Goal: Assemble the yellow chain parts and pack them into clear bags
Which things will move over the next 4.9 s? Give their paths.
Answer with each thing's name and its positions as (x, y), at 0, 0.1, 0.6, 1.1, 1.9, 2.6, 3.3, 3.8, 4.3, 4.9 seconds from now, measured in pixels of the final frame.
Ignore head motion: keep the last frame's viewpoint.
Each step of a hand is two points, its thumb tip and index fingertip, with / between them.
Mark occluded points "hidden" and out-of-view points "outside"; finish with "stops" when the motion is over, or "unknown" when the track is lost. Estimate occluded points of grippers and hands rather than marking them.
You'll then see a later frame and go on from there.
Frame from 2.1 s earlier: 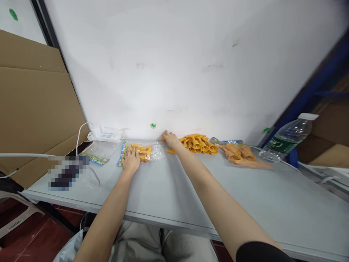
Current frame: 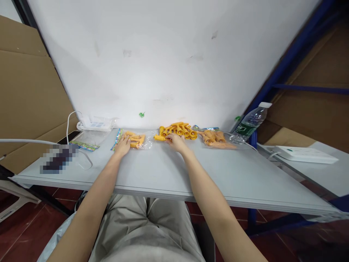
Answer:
yellow plastic chain part: (160, 138) (159, 139) (157, 140) (151, 145) (146, 142) (148, 145) hidden hidden hidden hidden
left hand: (129, 139)/(129, 135) (130, 139)/(130, 135) (130, 139)/(131, 136) (127, 138)/(128, 136) (126, 137)/(129, 135) (126, 136)/(125, 133) (131, 136)/(132, 134) (128, 135)/(130, 134) (121, 138)/(123, 133) (123, 136)/(125, 136)
right hand: (167, 141)/(165, 141) (164, 141)/(162, 140) (163, 142)/(161, 144) (157, 146)/(156, 145) (147, 141)/(146, 140) (148, 139)/(152, 137) (144, 140)/(145, 137) (143, 143)/(142, 139) (145, 133)/(145, 139) (157, 138)/(157, 134)

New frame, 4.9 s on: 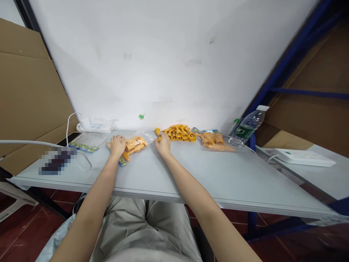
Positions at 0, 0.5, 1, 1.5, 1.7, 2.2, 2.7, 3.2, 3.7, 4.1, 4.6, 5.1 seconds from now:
clear bag with colorful header: (133, 146) (138, 151) (145, 155) (147, 155) (148, 156) (148, 155) (148, 156) (148, 158) stops
left hand: (122, 138)/(125, 138) (124, 137)/(125, 137) (133, 139)/(134, 139) (141, 140)/(141, 137) (142, 140)/(140, 139) (139, 140)/(135, 140) (139, 139)/(138, 140) (138, 140)/(138, 140) (135, 142)/(137, 143) (133, 143)/(136, 145) (133, 142)/(138, 145) (136, 141)/(144, 141)
right hand: (156, 140)/(156, 136) (153, 140)/(155, 141) (157, 138)/(159, 140) (158, 138)/(159, 140) (157, 138)/(160, 140) (158, 140)/(158, 140) (157, 141)/(158, 140) (159, 142)/(160, 141) (161, 144)/(162, 142) (163, 144)/(162, 145) (153, 145)/(161, 143) (151, 146)/(152, 147)

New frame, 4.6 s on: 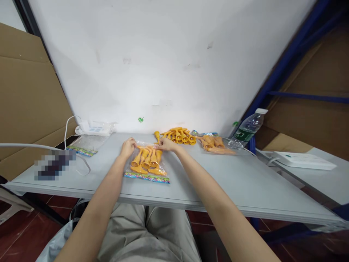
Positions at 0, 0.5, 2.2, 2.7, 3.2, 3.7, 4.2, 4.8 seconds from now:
clear bag with colorful header: (146, 162) (148, 163) (217, 141) stops
left hand: (132, 145)/(137, 148) (136, 144)/(143, 144) (130, 143)/(133, 140) (131, 144)/(134, 141) (135, 147)/(139, 146) (127, 142)/(129, 136) (103, 144)/(100, 142) (99, 133)/(103, 127)
right hand: (153, 148)/(160, 147) (150, 150)/(151, 150) (217, 140)/(233, 137) (212, 141)/(224, 140) (183, 142)/(180, 137) (174, 150)/(171, 150) stops

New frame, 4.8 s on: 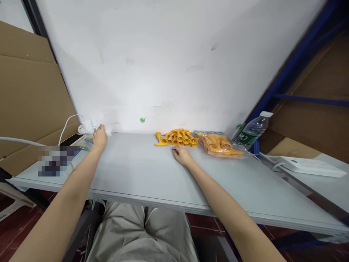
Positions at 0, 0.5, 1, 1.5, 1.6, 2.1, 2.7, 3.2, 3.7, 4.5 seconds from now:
clear bag with colorful header: (94, 140) (133, 142) (129, 143) (129, 143) (129, 143) (129, 143) (129, 143) (129, 143) (129, 143) (131, 145)
yellow plastic chain part: (160, 140) (160, 140) (160, 140) (159, 139) (159, 140) (155, 149) (161, 145) (168, 150) (160, 151) (160, 150)
left hand: (101, 132)/(104, 127) (129, 148)/(139, 148) (132, 149)/(135, 151) (126, 149)/(130, 149) (124, 148)/(128, 149) (125, 148)/(128, 148) (123, 148)/(128, 148) (124, 148)/(129, 150) (126, 148)/(130, 149) (147, 148)/(148, 150)
right hand: (175, 151)/(171, 151) (175, 151)/(171, 150) (175, 151)/(171, 149) (159, 145)/(158, 145) (157, 144)/(157, 145) (158, 148)/(153, 148) (165, 148)/(162, 148) (174, 154)/(173, 151) (165, 155)/(164, 153) (165, 154)/(165, 152)

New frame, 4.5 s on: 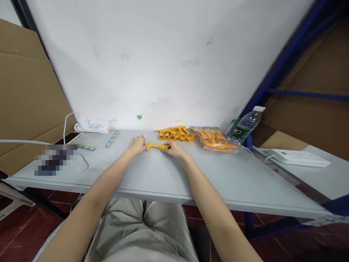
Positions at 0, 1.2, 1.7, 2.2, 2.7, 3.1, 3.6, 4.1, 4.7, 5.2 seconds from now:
clear bag with colorful header: (128, 141) (138, 142) (138, 143) (136, 144) (131, 143) (129, 143) (129, 144) (136, 147) stops
yellow plastic chain part: (158, 146) (143, 145) (136, 144) (132, 147) (130, 146) (129, 147) (129, 147) (135, 149) (138, 151) (140, 152)
yellow plastic chain part: hidden hidden (161, 131) (161, 131) (159, 133) (157, 134) (162, 133) (151, 144) (145, 144) (143, 142)
left hand: (145, 144)/(145, 146) (123, 143)/(125, 139) unknown
right hand: (162, 150)/(162, 148) (150, 148)/(150, 147) (139, 149)/(139, 146) (138, 150)/(136, 147) (154, 136)/(152, 136) (158, 137)/(160, 135) (164, 136)/(165, 133) (155, 145)/(153, 141) (149, 147)/(152, 150) (146, 145)/(148, 146)

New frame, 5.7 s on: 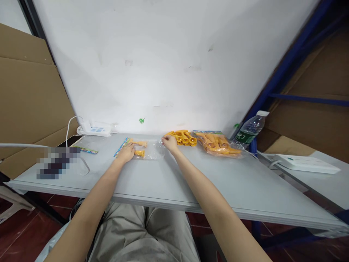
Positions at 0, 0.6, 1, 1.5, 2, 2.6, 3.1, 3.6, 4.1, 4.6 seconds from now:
yellow plastic chain part: (166, 139) (161, 145) (163, 138) (157, 148) (158, 147) (157, 148) (147, 146) stops
yellow plastic chain part: hidden hidden hidden (164, 136) (164, 136) (164, 136) (164, 136) (164, 136) (164, 135) (172, 127)
left hand: (132, 148)/(135, 145) (128, 147)/(130, 144) (128, 147)/(130, 144) (129, 148)/(131, 145) (136, 143)/(136, 141) (140, 143)/(141, 147) (134, 142)/(135, 141) (135, 146)/(139, 143) stops
right hand: (163, 140)/(160, 140) (163, 142)/(159, 143) (165, 141)/(161, 137) (161, 150)/(157, 147) (166, 150)/(164, 151) (167, 151)/(165, 153) (154, 149)/(153, 147) (162, 146)/(155, 145) (166, 139)/(164, 138) (169, 131)/(168, 130)

